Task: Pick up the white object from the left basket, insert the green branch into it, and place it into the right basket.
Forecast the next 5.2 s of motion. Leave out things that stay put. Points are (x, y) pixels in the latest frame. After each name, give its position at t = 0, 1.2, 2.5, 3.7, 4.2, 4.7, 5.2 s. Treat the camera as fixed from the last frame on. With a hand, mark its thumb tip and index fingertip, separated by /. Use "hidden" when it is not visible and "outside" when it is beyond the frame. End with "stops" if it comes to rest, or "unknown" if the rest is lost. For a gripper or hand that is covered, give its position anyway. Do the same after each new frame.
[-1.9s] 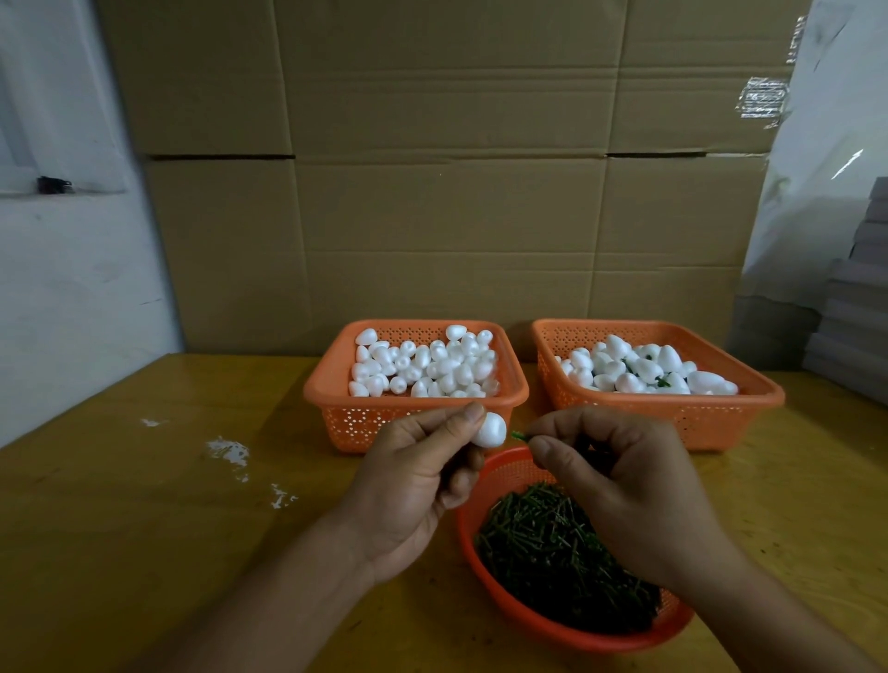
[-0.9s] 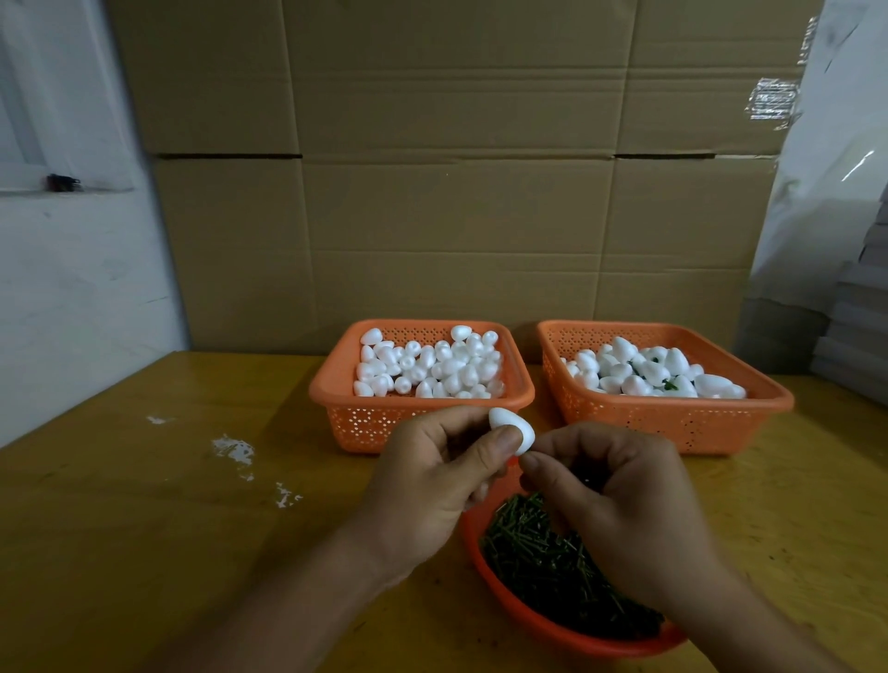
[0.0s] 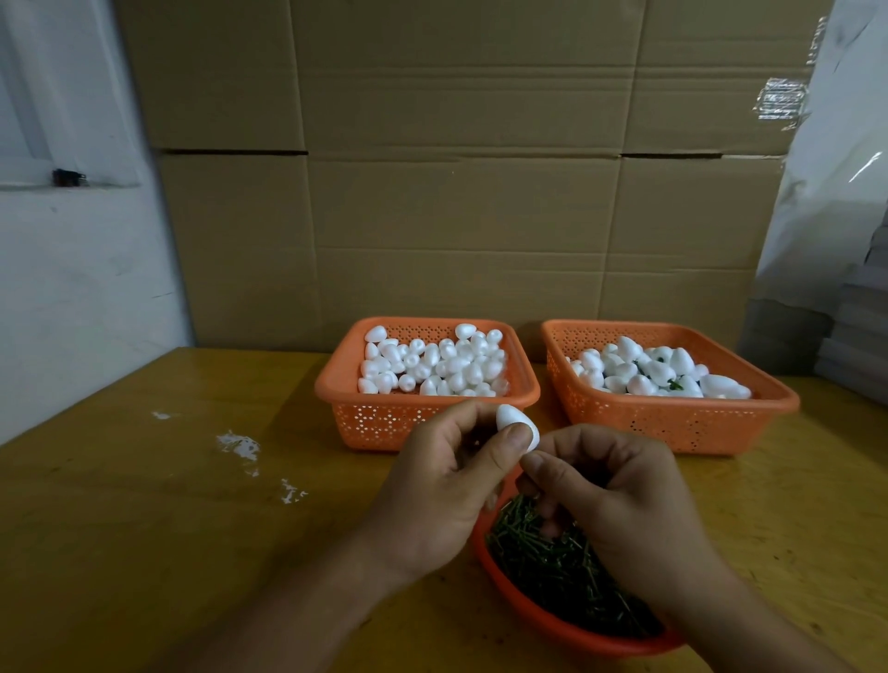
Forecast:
white foam bud: hidden hidden hidden (460, 347) (493, 432) (525, 462) (515, 449)
left hand: (530, 435)/(534, 437) (531, 465)/(511, 479) (453, 395)/(443, 382) (471, 337)/(471, 351) (506, 402)/(508, 443) (534, 453)/(551, 444) (517, 460)/(531, 440)
right hand: (529, 460)/(522, 473) (688, 362)/(693, 384) (577, 456)/(581, 476) (568, 465)/(575, 485) (561, 474)/(566, 490) (525, 552)/(567, 538) (552, 549)/(544, 527)

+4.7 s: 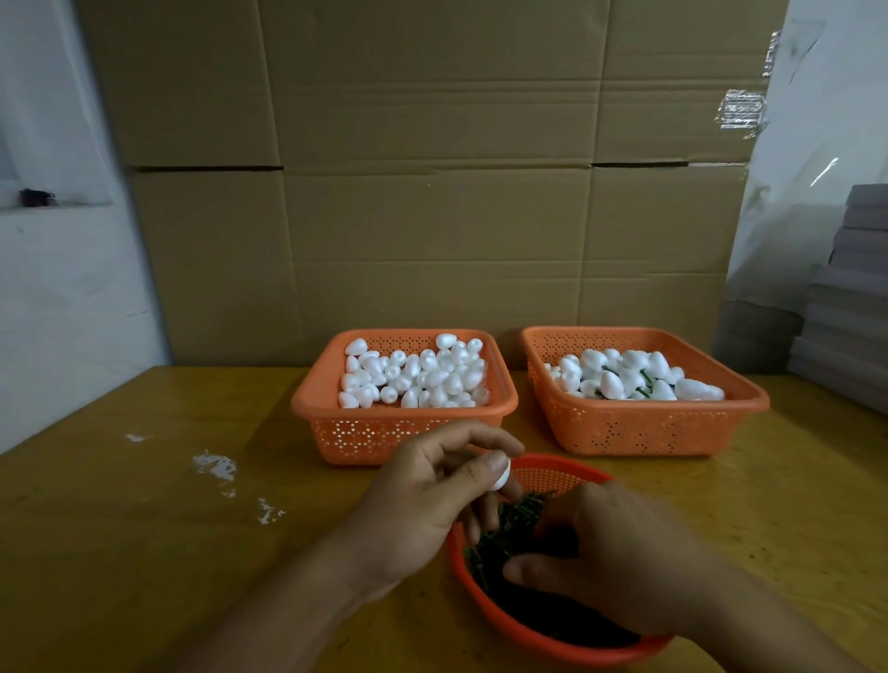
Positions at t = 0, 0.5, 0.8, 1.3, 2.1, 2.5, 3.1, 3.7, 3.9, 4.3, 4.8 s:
white foam bud: (498, 473) (488, 460) (490, 449) (475, 444) (484, 468) (492, 472) (492, 445) (487, 447) (487, 445) (509, 436) (651, 358)
short green stem: hidden hidden hidden hidden (505, 481) (512, 493) hidden hidden hidden hidden (666, 369)
left hand: (506, 463)/(523, 453) (492, 471)/(505, 450) (493, 440)/(502, 435) (473, 417)/(496, 451) (495, 434)/(490, 476) (512, 455)/(501, 475) (518, 452)/(512, 452) (515, 440)/(510, 467) (518, 445)/(514, 466) (503, 437)/(516, 422) (511, 453)/(518, 463)
right hand: (501, 564)/(545, 547) (530, 558)/(523, 536) (524, 564)/(532, 547) (533, 523)/(545, 525) (513, 494)/(526, 527) (511, 498)/(518, 528) (508, 481)/(505, 493) (502, 494)/(493, 504) (507, 492)/(493, 497) (518, 469)/(516, 488) (662, 371)/(666, 389)

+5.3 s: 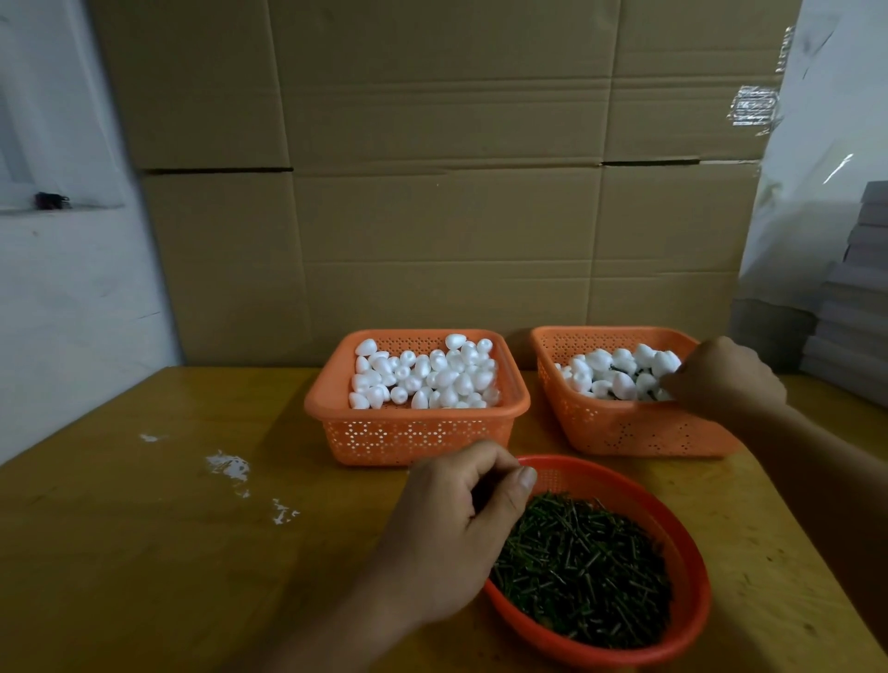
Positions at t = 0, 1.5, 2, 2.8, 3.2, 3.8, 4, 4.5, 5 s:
white foam bud: hidden hidden hidden (426, 358) (466, 364) (512, 458) (526, 470) (511, 452) (499, 447)
left hand: (540, 470)/(531, 499) (408, 412)/(400, 403) unknown
right hand: (668, 373)/(690, 388) (547, 507)/(534, 512) (537, 518)/(547, 535) (539, 521)/(546, 531) (552, 549)/(523, 500) (535, 587)/(543, 550) (549, 588)/(544, 557) (547, 574)/(545, 564) (525, 525)/(544, 523)

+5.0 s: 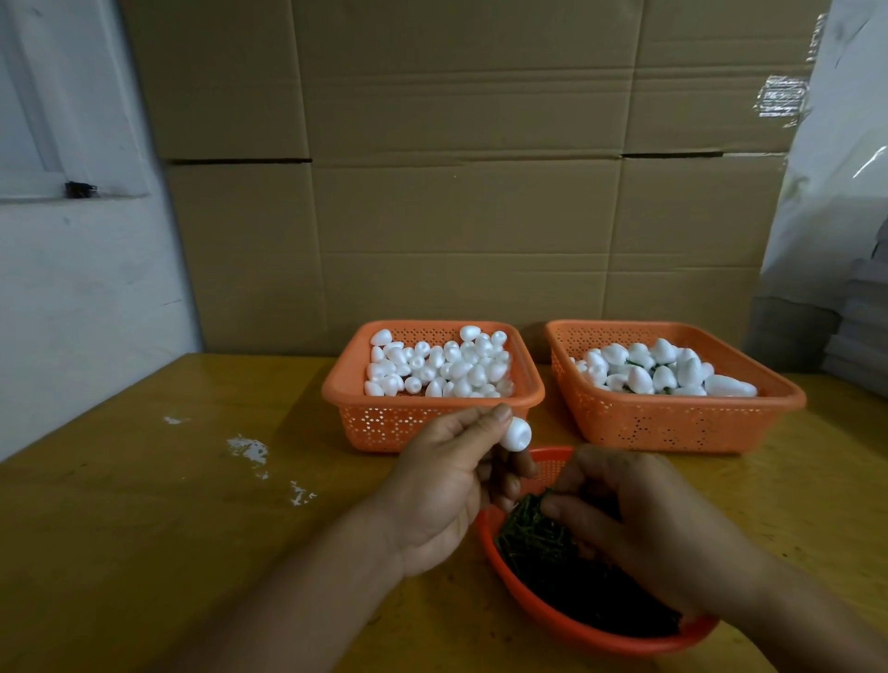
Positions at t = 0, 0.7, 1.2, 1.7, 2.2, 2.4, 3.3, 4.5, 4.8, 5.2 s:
white foam bud: (515, 434) (518, 442) (523, 446) (530, 448) (531, 433) (527, 430) (574, 385) hidden hidden hidden
short green stem: (549, 491) (543, 452) (543, 453) (548, 458) hidden hidden (595, 405) hidden hidden hidden
left hand: (514, 415)/(530, 438) (521, 413)/(532, 446) (527, 416)/(533, 449) (548, 430)/(540, 445) (545, 440)/(557, 451) (551, 433)/(554, 458) (562, 447)/(561, 429) (568, 459)/(572, 484) (530, 414)/(488, 472) (446, 337)/(454, 344)
right hand: (539, 512)/(558, 511) (565, 478)/(553, 454) (562, 472)/(548, 463) (559, 472)/(541, 467) (555, 467)/(541, 464) (554, 473)/(539, 470) (589, 415)/(579, 425) (691, 353)/(676, 351) (659, 396)/(631, 369) (617, 439)/(590, 422)

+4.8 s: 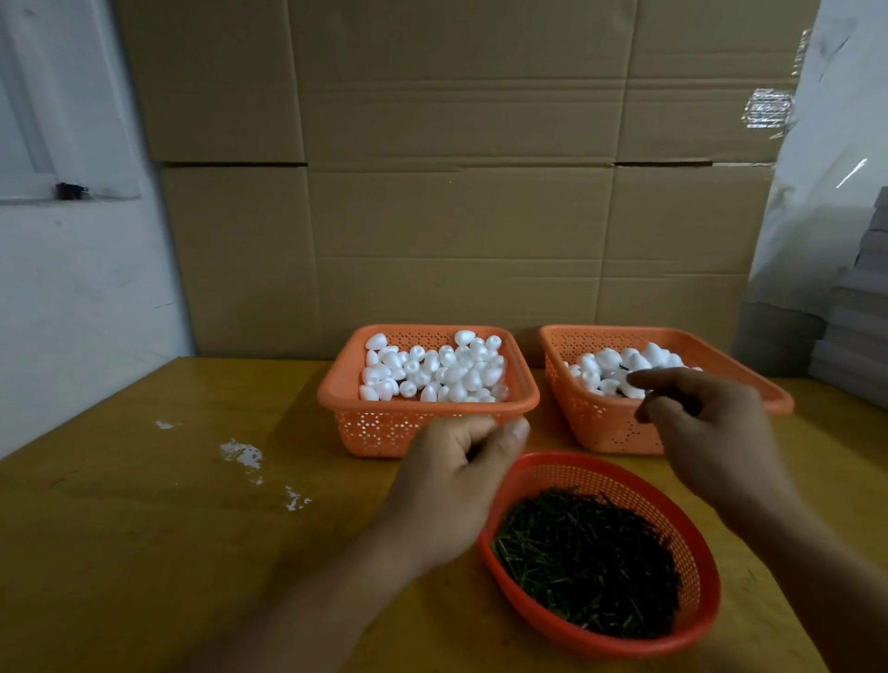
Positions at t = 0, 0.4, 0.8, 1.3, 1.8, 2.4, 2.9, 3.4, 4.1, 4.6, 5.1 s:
white foam bud: hidden hidden hidden hidden hidden (509, 419) (540, 465) (531, 451) (507, 441) stops
left hand: (527, 419)/(485, 477) (442, 342)/(450, 349) (478, 392)/(469, 392) (462, 410)/(459, 389) (498, 378)/(478, 361) (523, 431)/(529, 406) (557, 491)/(566, 452) (536, 438)/(554, 448) (513, 414)/(521, 434) (509, 419)/(536, 437) (506, 414)/(533, 437)
right hand: (652, 400)/(625, 374) (611, 443)/(585, 427) (599, 453)/(577, 434) (591, 460)/(568, 445) (577, 467)/(557, 452) (551, 517)/(551, 520) (557, 569)/(546, 553) (555, 541)/(562, 541) (544, 487)/(554, 481) (546, 498)/(543, 499) (546, 546)/(546, 542)

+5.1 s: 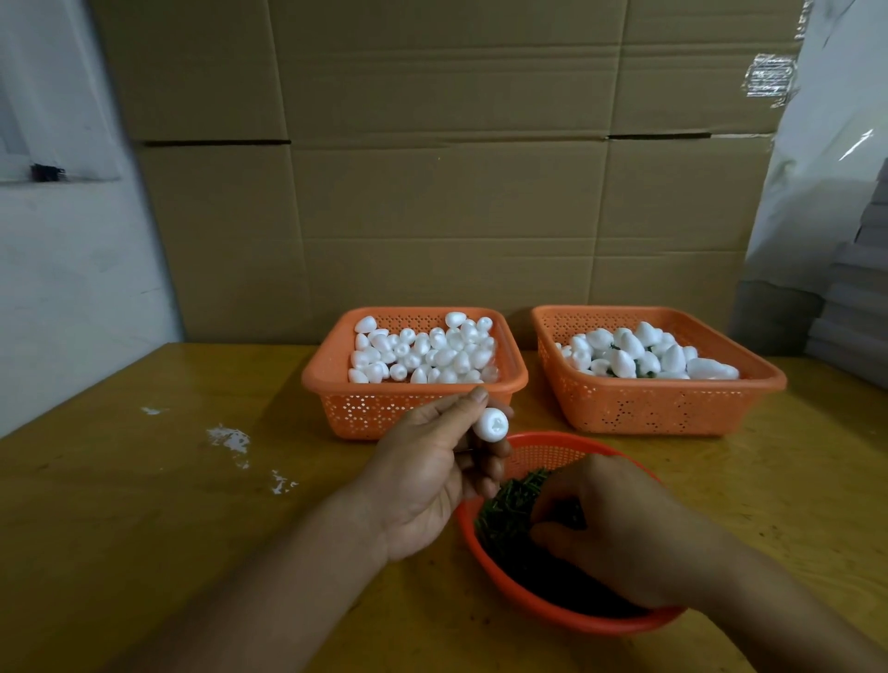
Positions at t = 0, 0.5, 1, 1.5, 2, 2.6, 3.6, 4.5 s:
white foam bud: (490, 425) (491, 424) (494, 429) (496, 435) (524, 418) (522, 410) (651, 333) (647, 334)
left hand: (489, 394)/(516, 417) (493, 387)/(512, 419) (502, 387)/(510, 438) (509, 386)/(508, 440) (532, 422)/(544, 435) (530, 412)/(536, 446) (563, 456)/(501, 506) (467, 437)/(503, 435)
right hand: (529, 525)/(530, 521) (534, 454)/(525, 439) (544, 437)/(539, 423) (527, 446)/(526, 442) (536, 446)/(530, 453) (527, 438)/(522, 454) (658, 339)/(675, 365) (663, 355)/(635, 370)

